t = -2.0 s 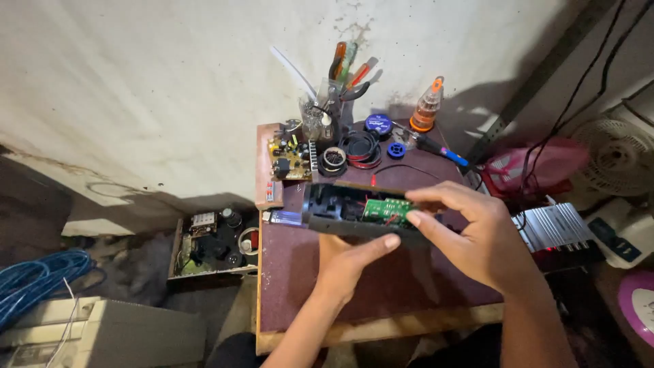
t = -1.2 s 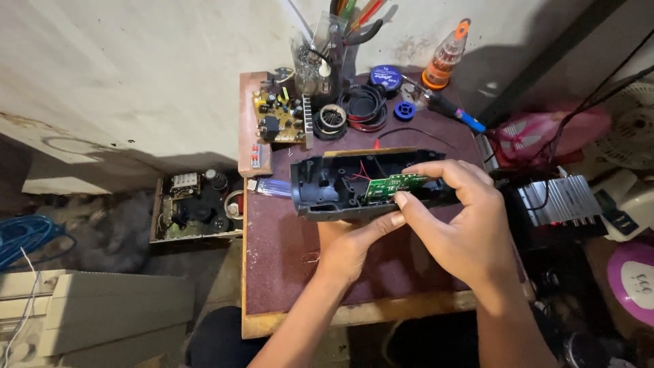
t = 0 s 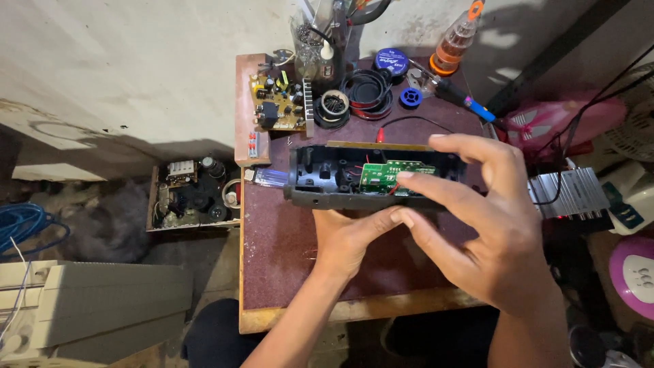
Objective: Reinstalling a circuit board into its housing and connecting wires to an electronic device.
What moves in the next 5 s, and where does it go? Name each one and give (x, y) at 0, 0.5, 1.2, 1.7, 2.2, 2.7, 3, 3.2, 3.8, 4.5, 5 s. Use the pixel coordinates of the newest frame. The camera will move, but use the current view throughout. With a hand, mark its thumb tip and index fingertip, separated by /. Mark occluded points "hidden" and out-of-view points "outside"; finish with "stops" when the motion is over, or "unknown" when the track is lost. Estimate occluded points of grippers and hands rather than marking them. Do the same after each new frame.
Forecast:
left hand: (404, 208)/(383, 172) (403, 207)/(382, 175) (402, 205)/(382, 176) (401, 207)/(379, 173) (400, 211)/(380, 177) (403, 211)/(385, 178) (400, 210)/(383, 181) (402, 212)/(383, 177) (402, 211)/(383, 180) (402, 212)/(383, 180) (399, 208)/(367, 168)
right hand: (403, 209)/(406, 176) (397, 215)/(398, 178) (400, 217)/(404, 174) (405, 215)/(415, 180) (398, 222)/(395, 191) (396, 224)/(394, 190) (395, 225)/(393, 193) (394, 227)/(392, 191) (394, 229)/(392, 193) (394, 228)/(392, 189) (443, 183)/(441, 165)

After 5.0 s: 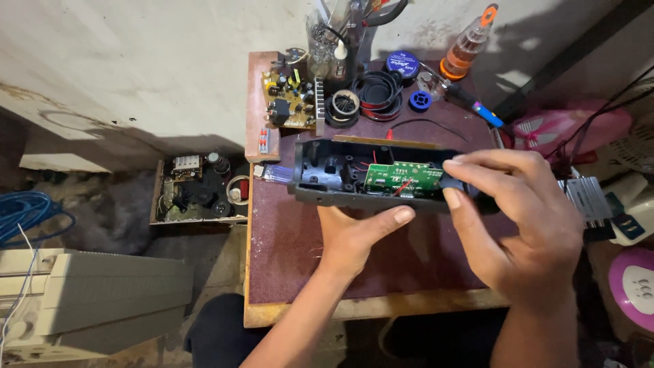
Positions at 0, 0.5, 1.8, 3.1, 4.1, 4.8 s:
green circuit board: (404, 179) (404, 181) (400, 172) (420, 188) stops
left hand: (409, 207)/(378, 166) (409, 213)/(385, 171) (399, 205)/(376, 171) (422, 219)/(396, 175) (424, 221)/(405, 184) (424, 219)/(402, 179)
right hand: (455, 183)/(454, 165) (443, 191)/(446, 174) (436, 197)/(443, 169) (435, 196)/(442, 173) (434, 192)/(440, 178) (433, 192)/(438, 177)

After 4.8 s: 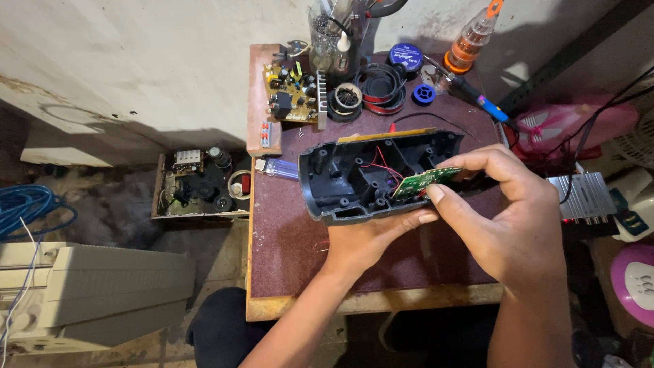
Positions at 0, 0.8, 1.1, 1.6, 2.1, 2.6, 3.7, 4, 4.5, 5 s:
black plastic speaker housing: (382, 177) (383, 177) (381, 177) (381, 176) (380, 177) (379, 177) (376, 165) (359, 162) (360, 155) (324, 195)
green circuit board: (425, 183) (425, 182) (423, 181) (422, 180) (422, 180) (422, 180) (400, 163) (375, 152) (385, 127) (334, 164)
left hand: (428, 214)/(406, 174) (426, 215)/(411, 182) (426, 215)/(411, 180) (426, 213)/(410, 179) (426, 212)/(411, 180) (427, 214)/(409, 180) (410, 194)/(385, 165) (387, 185)/(348, 146) (325, 178)/(321, 150) (297, 249)/(279, 208)
right hand: (437, 186)/(443, 171) (436, 186)/(439, 168) (436, 185)/(438, 167) (435, 185)/(438, 165) (435, 183)/(438, 164) (434, 186)/(435, 164) (468, 165)/(483, 138) (478, 152)/(484, 107) (471, 136)/(428, 140) (384, 126)/(367, 149)

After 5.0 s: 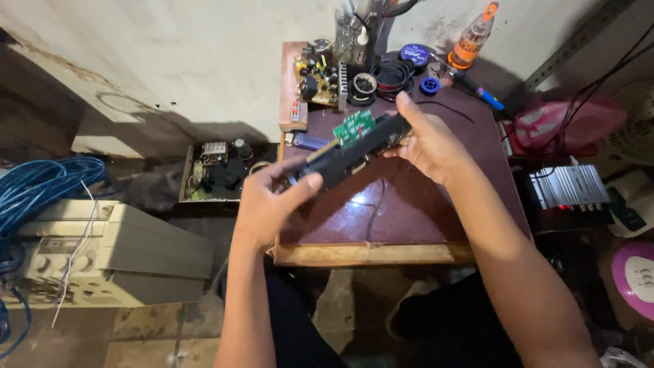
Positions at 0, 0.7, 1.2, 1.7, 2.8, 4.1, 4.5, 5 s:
green circuit board: (355, 129) (352, 141) (359, 143) (357, 154) stops
black box with silver amplifier: (562, 197) (562, 197) (562, 197) (562, 197) (562, 197) (571, 191) (578, 190) (586, 188)
thin black wire with stripped ends: (376, 204) (376, 204) (376, 204) (448, 188) (410, 178) stops
left hand: (326, 184)/(310, 158) (335, 203)/(306, 169) (341, 206)/(303, 165) (342, 211)/(302, 172) (466, 253)/(453, 232) (568, 164)/(547, 153) (592, 187)/(574, 176) (578, 193)/(567, 180)
right hand: (398, 94)/(383, 118) (386, 102)/(377, 119) (426, 191)/(422, 180) (431, 228)/(431, 226) (606, 224)/(589, 230) (579, 204)/(555, 202) (581, 202)/(555, 198) (594, 202)/(576, 201)

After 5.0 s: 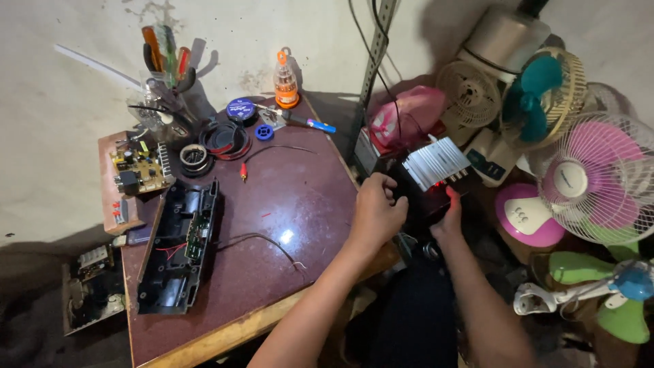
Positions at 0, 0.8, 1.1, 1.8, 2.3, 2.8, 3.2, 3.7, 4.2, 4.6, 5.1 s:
black box with silver amplifier: (429, 177) (494, 170) (455, 207) (337, 240) (331, 224) (335, 202) (310, 204) (288, 211) (275, 204) (242, 224) (189, 259)
left hand: (402, 198)/(393, 188) (375, 162)/(373, 157) (349, 143)/(364, 149) (261, 233)/(264, 192) (242, 271)/(263, 238) (233, 285)/(248, 261) (228, 303)/(237, 249) (222, 311)/(237, 252) (148, 320)/(170, 281) (195, 315)/(100, 258) (186, 302)/(95, 263)
right hand: (445, 184)/(435, 185) (538, 188)/(507, 178) (521, 222)/(470, 189) (409, 239)/(378, 214) (412, 215)/(381, 205) (409, 183)/(386, 186) (393, 182)/(371, 186) (375, 178)/(362, 186) (367, 166)/(351, 168) (372, 171)/(344, 161) (381, 209)/(381, 191)

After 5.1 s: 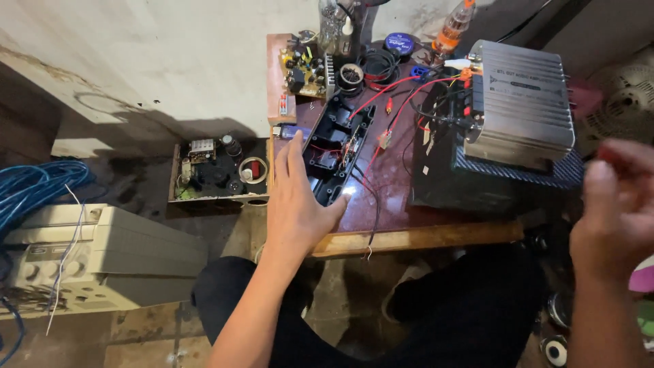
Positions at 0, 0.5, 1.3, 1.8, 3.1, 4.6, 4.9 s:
black plastic speaker housing: (335, 148) (334, 151) (326, 145) (322, 150) stops
grey wire connector with orange levers: (384, 140) (384, 140) hidden hidden (440, 145) outside outside
thin black wire with stripped ends: (376, 206) (376, 206) (376, 206) (376, 206) (378, 202) (406, 129) (404, 128)
left hand: (347, 196)/(297, 133) (353, 205)/(305, 131) (311, 178)/(327, 158) (308, 174)/(324, 159) (368, 238)/(377, 236) (406, 126)/(414, 125) (401, 131)/(410, 128)
right hand: (598, 166)/(606, 147) (386, 222)/(377, 211) (370, 126)/(374, 130) (376, 137)/(372, 135) (448, 149)/(445, 133) (567, 12)/outside (524, 14)/outside

